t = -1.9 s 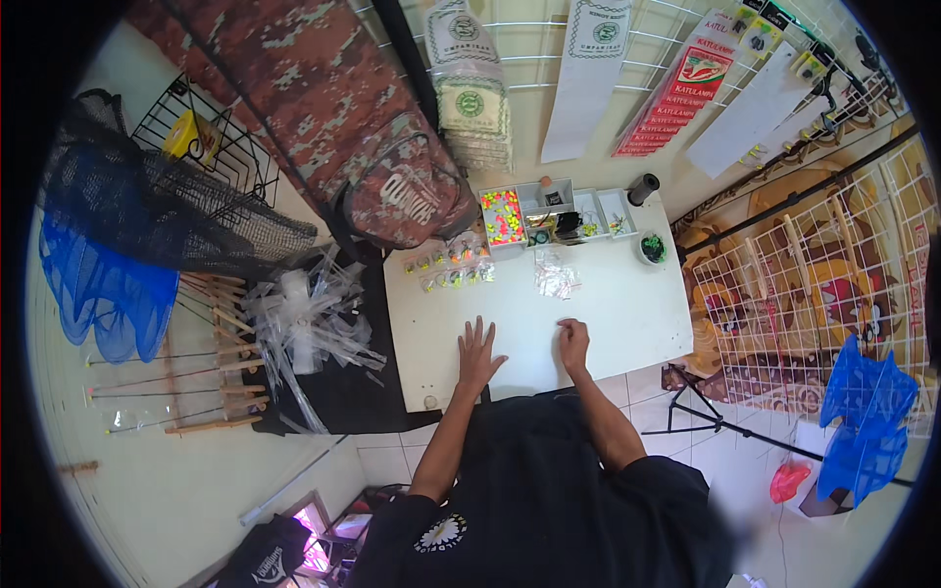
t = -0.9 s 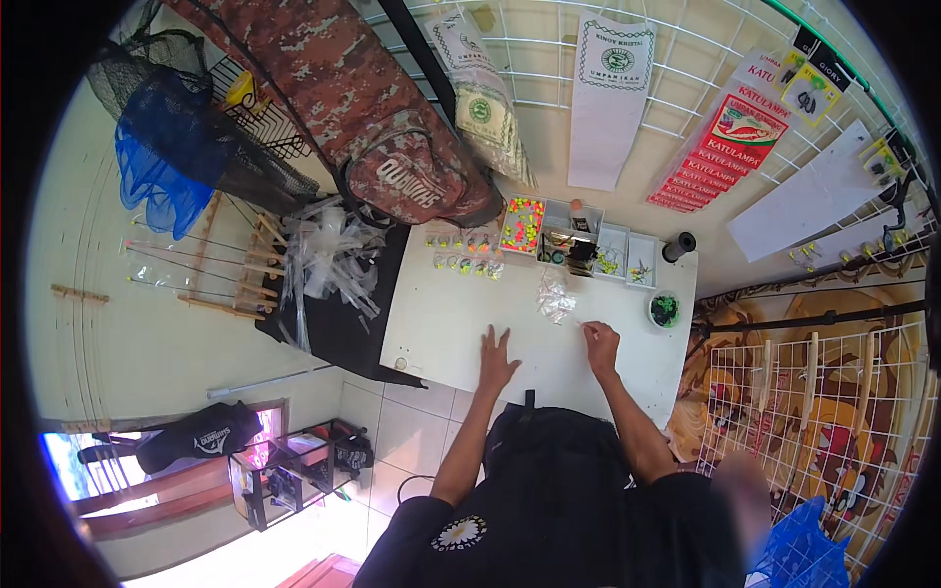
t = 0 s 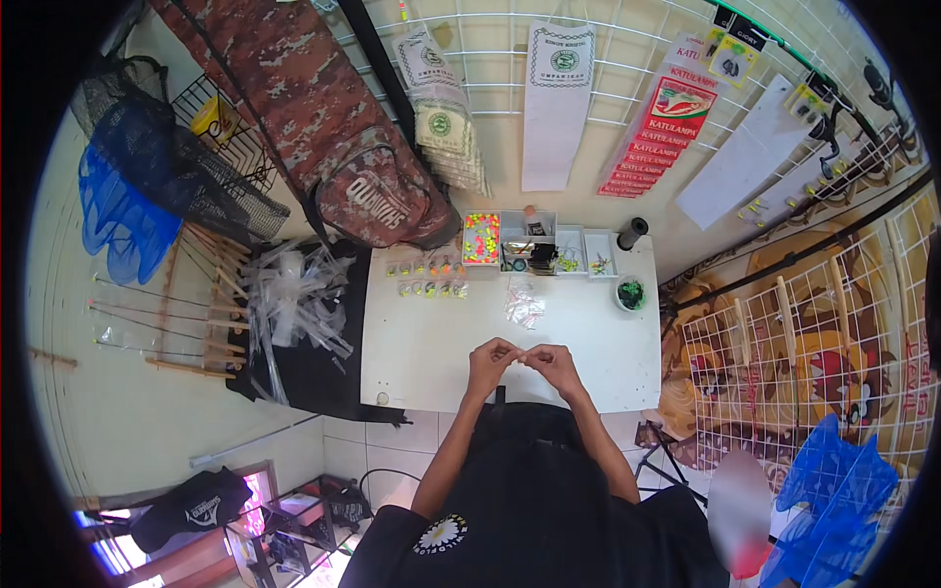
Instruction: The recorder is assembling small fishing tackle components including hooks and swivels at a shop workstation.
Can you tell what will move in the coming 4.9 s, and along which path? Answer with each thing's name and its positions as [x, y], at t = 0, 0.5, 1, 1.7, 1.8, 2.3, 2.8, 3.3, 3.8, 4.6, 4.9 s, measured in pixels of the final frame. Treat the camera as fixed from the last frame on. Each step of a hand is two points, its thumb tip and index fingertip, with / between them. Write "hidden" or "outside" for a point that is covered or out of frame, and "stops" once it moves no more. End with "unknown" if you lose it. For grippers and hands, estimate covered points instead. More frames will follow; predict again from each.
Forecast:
left hand: [519, 352]/[516, 352] [514, 356]/[515, 342] [527, 356]/[526, 327] [534, 355]/[531, 332] [534, 356]/[532, 333] [537, 357]/[536, 336] [534, 368]/[530, 353] [512, 365]/[506, 357] [525, 360]/[516, 334] [500, 356]/[489, 340] [501, 345]/[490, 329]
right hand: [521, 359]/[524, 358] [521, 355]/[520, 357] [536, 342]/[539, 336] [541, 343]/[542, 336] [540, 344]/[541, 336] [543, 342]/[533, 347] [537, 360]/[537, 363] [570, 343]/[568, 334] [572, 260]/[570, 257] [566, 253]/[567, 252] [576, 238]/[576, 236]

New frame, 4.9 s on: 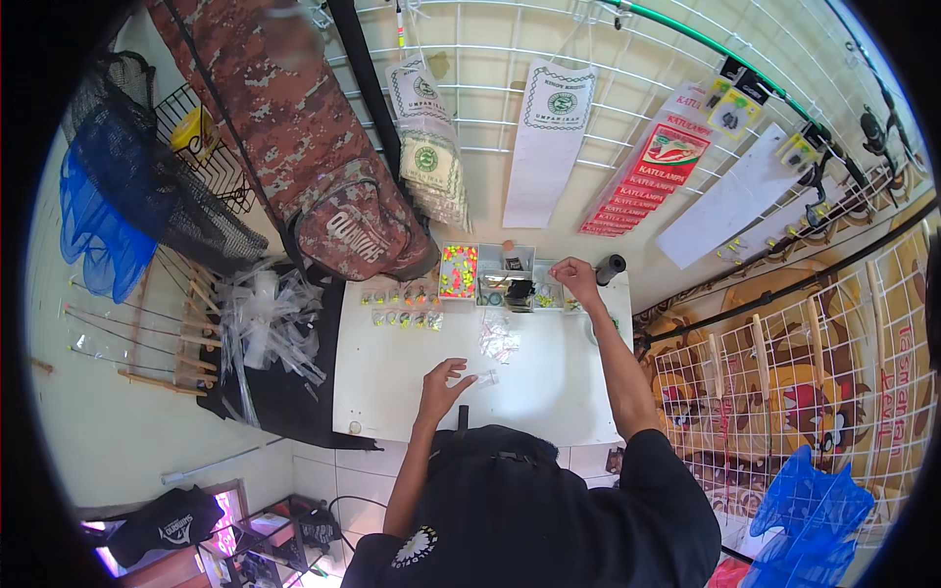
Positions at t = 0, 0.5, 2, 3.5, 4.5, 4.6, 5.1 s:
fishing hook rig with yellow beads and line: [551, 273] [529, 306] [431, 339] [505, 330] [470, 327] [464, 327] [459, 324]
left hand: [475, 379]/[465, 363] [503, 346]/[495, 326] [432, 344]/[428, 337] [499, 340]/[494, 319] [469, 337]/[469, 326] [464, 336]/[464, 326] [456, 333]/[456, 322]
right hand: [553, 273]/[553, 271] [534, 311]/[534, 306] [558, 300]/[559, 296] [513, 332]/[514, 327] [519, 372]/[519, 373] [534, 364]/[533, 364] [561, 302]/[561, 299]

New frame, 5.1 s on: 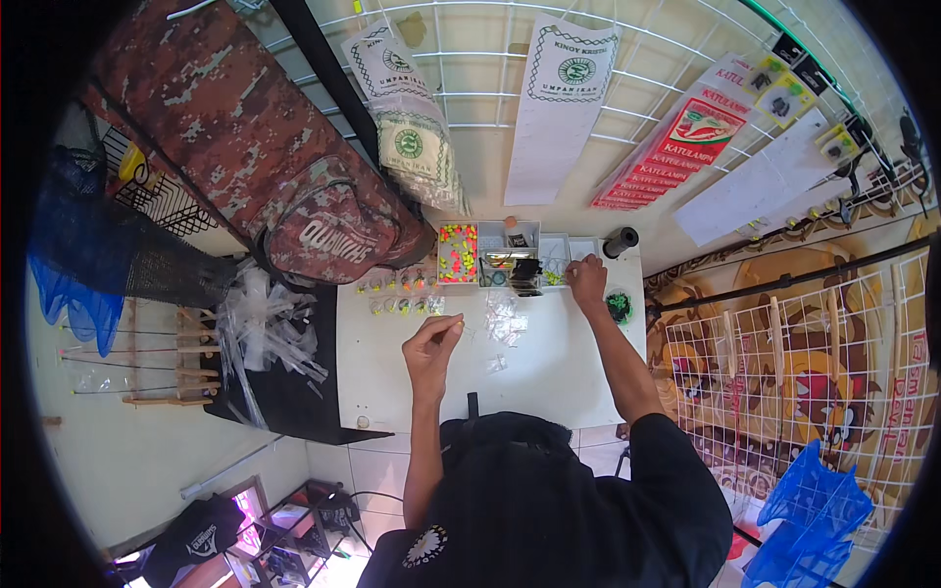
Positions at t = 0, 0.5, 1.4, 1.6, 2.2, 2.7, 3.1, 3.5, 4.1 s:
fishing hook rig with yellow beads and line: [462, 319] [453, 315] [462, 332] [481, 331] [516, 344] [508, 338] [507, 334] [494, 335] [525, 348]
small hook with yellow bead: hidden hidden [568, 272] [555, 286] [519, 343] hidden hidden hidden hidden
left hand: [459, 329]/[458, 317] [453, 326]/[452, 314] [461, 343]/[461, 332] [477, 342]/[478, 330] [510, 347]/[514, 334] [504, 341]/[503, 327] [499, 340]/[498, 329] [486, 338]/[484, 325] [526, 361]/[519, 335]
right hand: [569, 274]/[568, 271] [565, 277]/[566, 273] [567, 271]/[569, 268] [561, 293]/[561, 289] [531, 354]/[529, 341] [518, 347]/[517, 336] [498, 353]/[510, 336] [513, 349]/[512, 339] [532, 357]/[532, 350]

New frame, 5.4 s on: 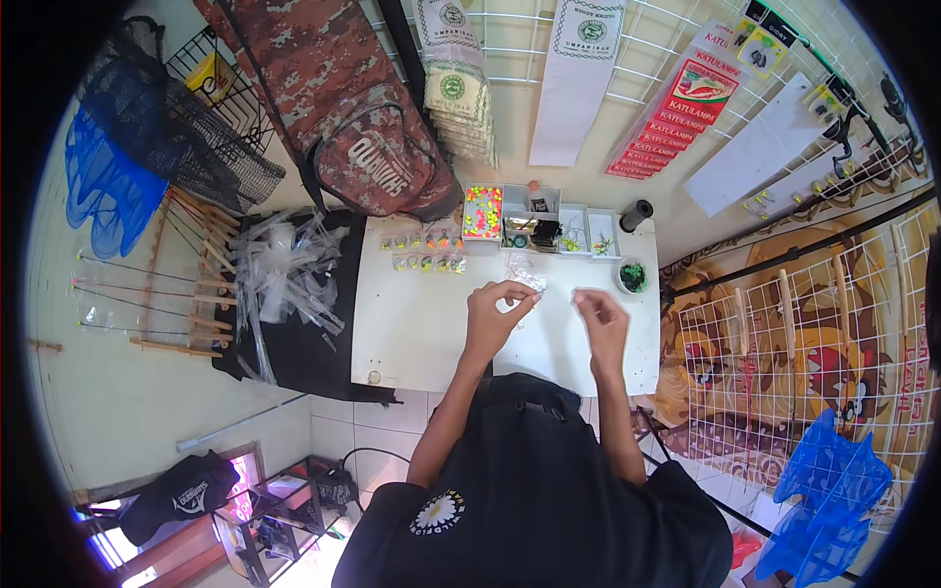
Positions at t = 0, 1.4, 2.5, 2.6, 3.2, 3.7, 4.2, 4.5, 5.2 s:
fishing hook rig with yellow beads and line: [540, 294] [551, 323] [551, 321] [548, 319] [552, 316] [554, 314] [561, 310] [559, 309] [532, 311]
left hand: [536, 300]/[533, 295] [550, 332]/[547, 302] [546, 317]/[541, 311] [540, 311]/[535, 305] [549, 324]/[550, 312] [538, 316]/[537, 310] [544, 313]/[544, 288] [553, 320]/[558, 299] [532, 312]/[528, 290]
right hand: [577, 299]/[575, 294] [556, 313]/[555, 312] [549, 321]/[552, 316] [552, 320]/[554, 315] [557, 321]/[559, 315] [564, 322]/[565, 315] [568, 315]/[570, 311] [563, 315]/[565, 309] [537, 319]/[527, 320]

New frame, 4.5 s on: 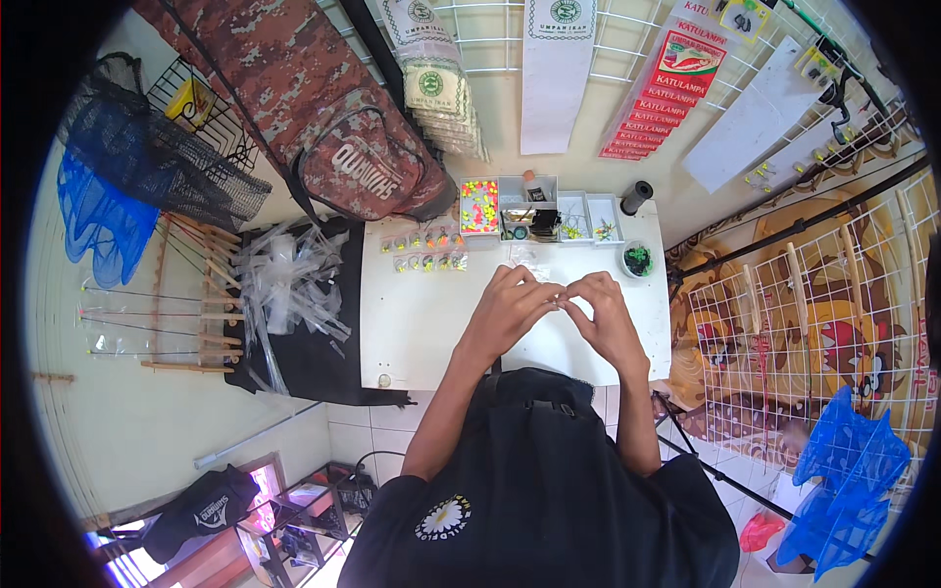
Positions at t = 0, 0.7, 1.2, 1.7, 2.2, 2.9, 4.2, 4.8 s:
fishing hook rig with yellow beads and line: [562, 300] [536, 304] stops
left hand: [556, 312]/[560, 290] [536, 305]/[530, 282] [537, 315]/[535, 289] [541, 324]/[536, 294] [545, 317]/[545, 302] [542, 313]/[538, 305] stops
right hand: [567, 305]/[568, 299] [542, 311]/[532, 312] [546, 311]/[535, 309] [546, 311]/[540, 311] [543, 318]/[547, 314] [545, 319]/[547, 312] [547, 314]/[550, 302] [549, 315]/[548, 302]

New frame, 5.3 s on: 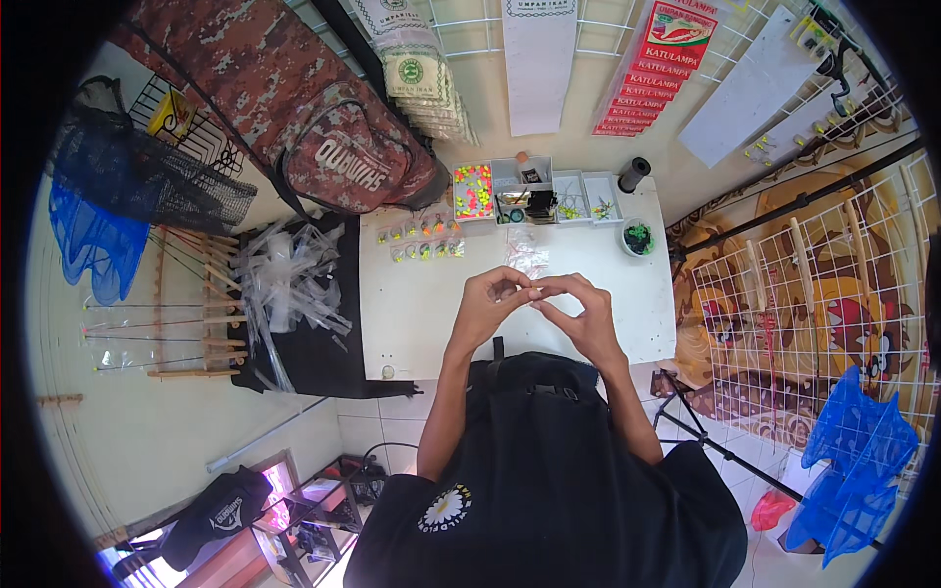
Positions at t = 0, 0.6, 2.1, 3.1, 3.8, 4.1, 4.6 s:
fishing hook rig with yellow beads and line: [535, 291] [541, 288] [553, 285] [555, 282] [549, 288] [554, 286] [559, 282]
left hand: [536, 293]/[531, 288] [533, 300]/[525, 279] [552, 295]/[551, 276] [549, 291]/[544, 284] [543, 290]/[540, 284] [547, 299]/[547, 290] [541, 302]/[539, 281]
right hand: [540, 304]/[539, 284] [552, 291]/[555, 284] [566, 289]/[565, 283] [575, 282]/[573, 273] [560, 294]/[547, 295] [562, 288]/[551, 289] [558, 290]/[556, 289]

